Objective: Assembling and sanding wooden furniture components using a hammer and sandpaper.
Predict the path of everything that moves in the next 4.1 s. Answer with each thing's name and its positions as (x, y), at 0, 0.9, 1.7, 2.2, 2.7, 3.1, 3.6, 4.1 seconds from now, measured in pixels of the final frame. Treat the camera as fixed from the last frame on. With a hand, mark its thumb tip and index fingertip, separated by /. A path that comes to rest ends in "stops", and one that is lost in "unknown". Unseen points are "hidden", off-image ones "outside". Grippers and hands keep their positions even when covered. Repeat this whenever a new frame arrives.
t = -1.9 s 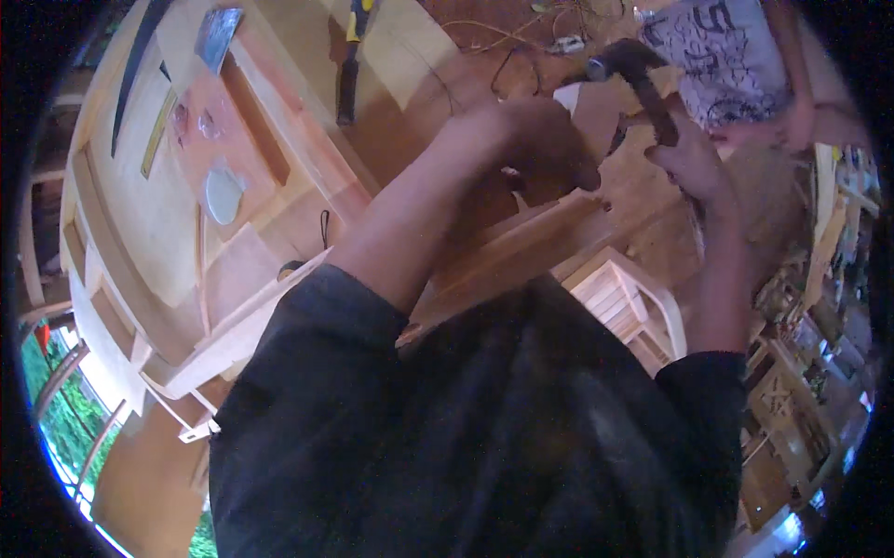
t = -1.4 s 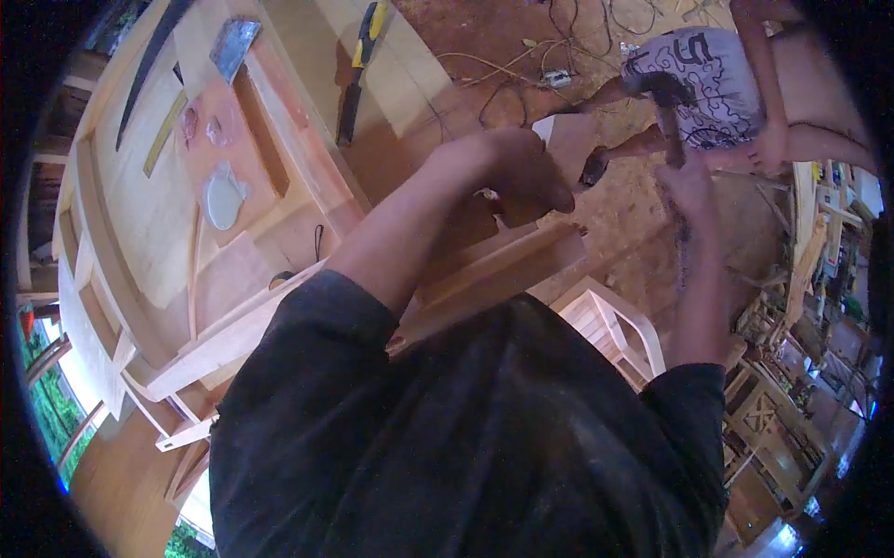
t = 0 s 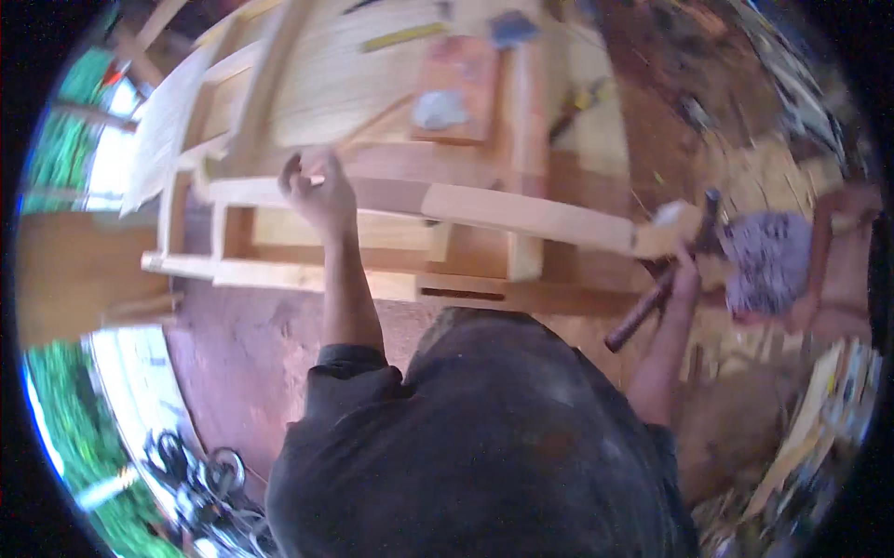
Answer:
claw hammer with wooden handle: (670, 276) (682, 286) (491, 216) (364, 247) (281, 329) (260, 347) (336, 380) (535, 443)
long curved wooden rail: (419, 199) (274, 286) (346, 538) outside (394, 557) (422, 556) (387, 542) (317, 442)
short curved wooden block: (668, 232) (668, 272) (371, 242) (355, 433) (429, 486) (450, 470) (411, 437) (388, 389)
left hand: (334, 151)/(316, 158) (203, 316)/(212, 268) outside outside (386, 554)/outside (411, 550)/outside (373, 541)/(366, 549) (323, 447)/(309, 443)
right hand: (678, 235)/(668, 226) (617, 182)/(602, 172) (471, 197)/(445, 168) (325, 235)/(314, 228) (236, 326)/(235, 324) (219, 347)/(222, 344) (282, 364)/(277, 351) (519, 398)/(522, 389)

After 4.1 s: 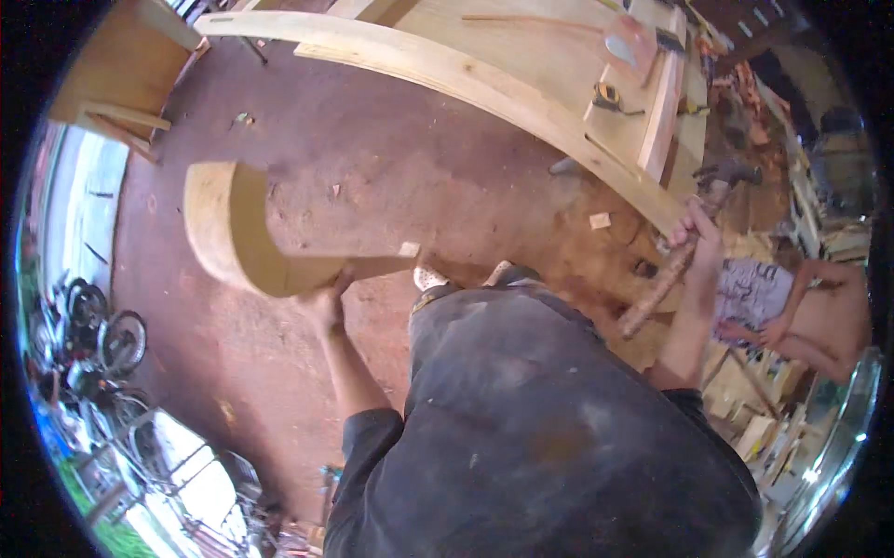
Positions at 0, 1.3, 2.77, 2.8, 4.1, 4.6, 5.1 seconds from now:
claw hammer with wooden handle: (680, 258) (620, 370) hidden hidden (639, 123) (654, 155) (654, 155)
long curved wooden rail: (321, 272) (348, 203) (415, 183) (401, 182) (286, 172) (360, 42) (416, 49)
short curved wooden block: (411, 252) (431, 225) (403, 226) (402, 224) hidden (431, 201) (431, 201)
left hand: (347, 267)/(324, 259) (375, 221)/(367, 205) (417, 193)/(403, 167) (408, 191)/(392, 166) (187, 157)/(190, 150) outside outside
right hand: (695, 196)/(688, 197) (627, 333)/(628, 336) (632, 313)/(631, 319) (633, 309)/(632, 315) (629, 130)/(639, 127) (649, 141)/(671, 138) (497, 317)/(505, 322)

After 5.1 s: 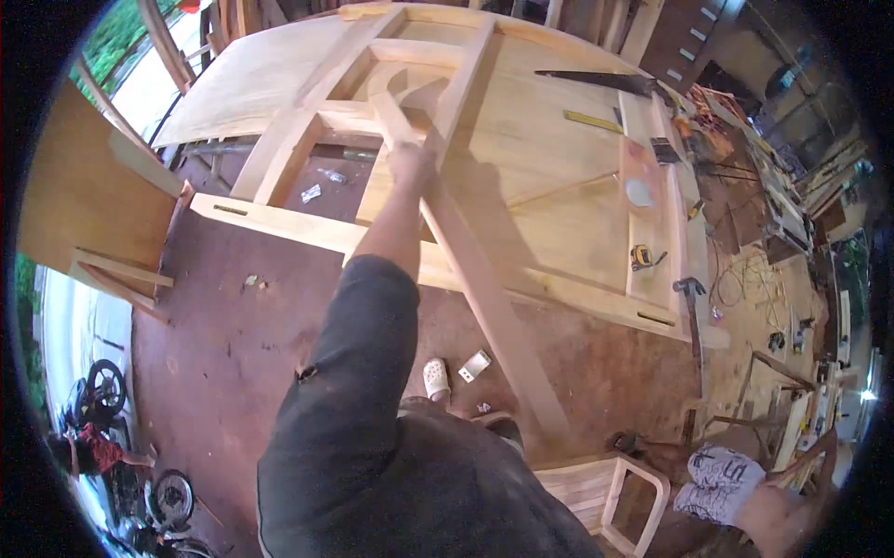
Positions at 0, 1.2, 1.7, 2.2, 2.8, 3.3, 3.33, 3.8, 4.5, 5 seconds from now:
long curved wooden rail: (461, 258) (439, 241) (469, 173) (425, 219) (485, 251) (563, 377) stops
short curved wooden block: (475, 365) (475, 365) (473, 370) (479, 420) (598, 531) outside outside (583, 491) (582, 444) (600, 436)
left hand: (427, 146)/(413, 151) (449, 140)/(440, 133) (465, 163)/(451, 166) (463, 149)/(456, 156) (483, 174)/(478, 167) (567, 329)/(570, 321) (571, 335)/(574, 327) (599, 306)/(583, 311) (594, 426)/(571, 422) (598, 437)/(569, 434)
right hand: (577, 480)/(582, 480) (451, 500)/(448, 497) (467, 376)/(462, 379) (470, 422)/(464, 419) (572, 531)/(585, 518) outside outside (584, 501)/(588, 483) (587, 456)/(579, 435) (601, 454)/(587, 440)

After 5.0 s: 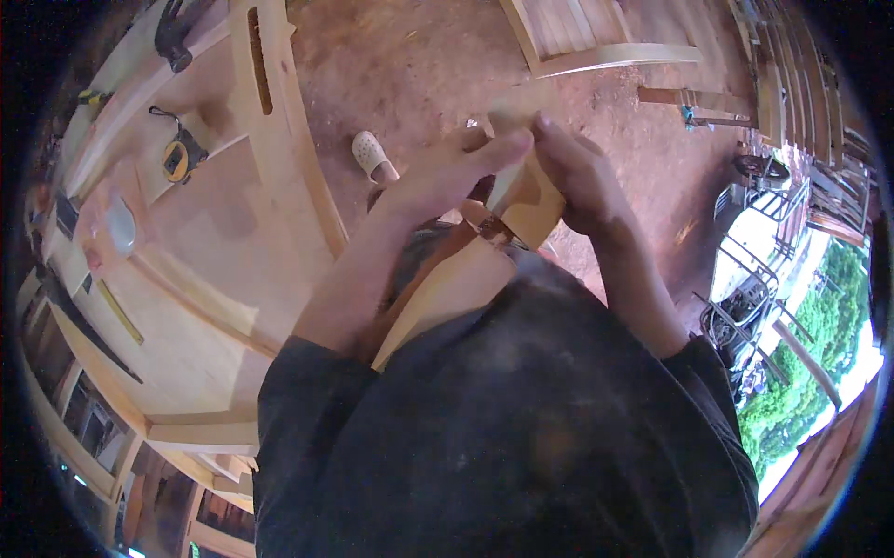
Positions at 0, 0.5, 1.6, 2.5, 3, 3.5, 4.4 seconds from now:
claw hammer with wooden handle: (189, 17) (189, 17) (189, 17) (629, 84) (614, 60) (599, 66) (597, 75)
short curved wooden block: (528, 179) (448, 166) (368, 124) (541, 157) (540, 153) (526, 151) (512, 151)
left hand: (517, 134)/(505, 145) (563, 177)/(530, 128) (551, 179)/(537, 171) (520, 161)/(516, 142) (523, 172)/(518, 154) (495, 122)/(515, 123) (512, 133)/(518, 127)
right hand: (547, 113)/(514, 123) (561, 116)/(522, 125) outside (613, 100)/(629, 78) (616, 102)/(618, 80) (603, 100)/(599, 65) (622, 96)/(616, 63)

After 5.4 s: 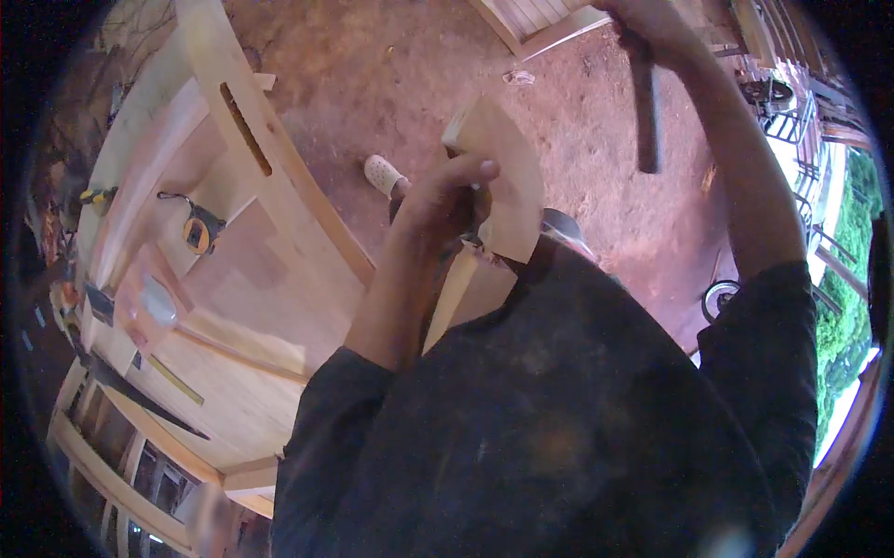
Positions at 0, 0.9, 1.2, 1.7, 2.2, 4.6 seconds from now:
claw hammer with wooden handle: (640, 63) (607, 108) (671, 125) (634, 115) (634, 122) (655, 102)
short curved wooden block: (503, 170) (481, 178) (477, 179) (479, 183) (481, 188) (475, 194)
left hand: (481, 158)/(507, 145) (537, 209)/(505, 179) (528, 217)/(501, 190) (534, 234)/(501, 209) (534, 235)/(502, 211) (519, 220)/(457, 183)
right hand: (594, 26)/(604, 18) (588, 111)/(573, 91) (620, 27)/(620, 30) (596, 15)/(605, 13) (586, 33)/(592, 16) (632, 30)/(627, 28)

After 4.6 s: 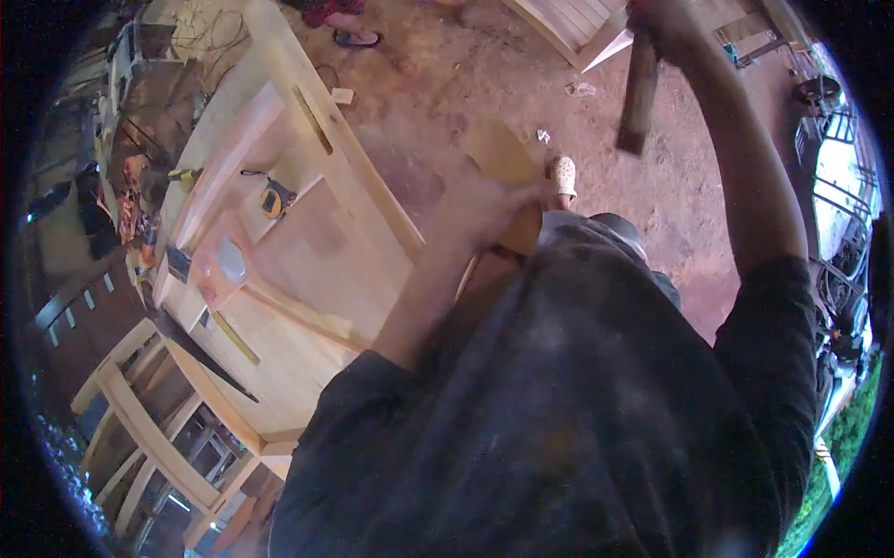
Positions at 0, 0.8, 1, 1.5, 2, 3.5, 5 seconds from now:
claw hammer with wooden handle: (644, 63) (629, 84) (589, 60) (624, 94) (660, 61) (622, 57) (719, 83)
short curved wooden block: (506, 174) (500, 181) (500, 187) (505, 171) (544, 92) hidden (546, 121)
left hand: (543, 194)/(493, 167) (549, 207)/(506, 171) (546, 207)/(507, 174) (556, 185)/(522, 151) (587, 98)/(569, 94) unknown
right hand: (622, 9)/(622, 9) (605, 34)/(607, 22) (615, 90)/(608, 74) (613, 108)/(614, 87) (654, 83)/(656, 63) (641, 71)/(634, 56) (664, 33)/(664, 31)

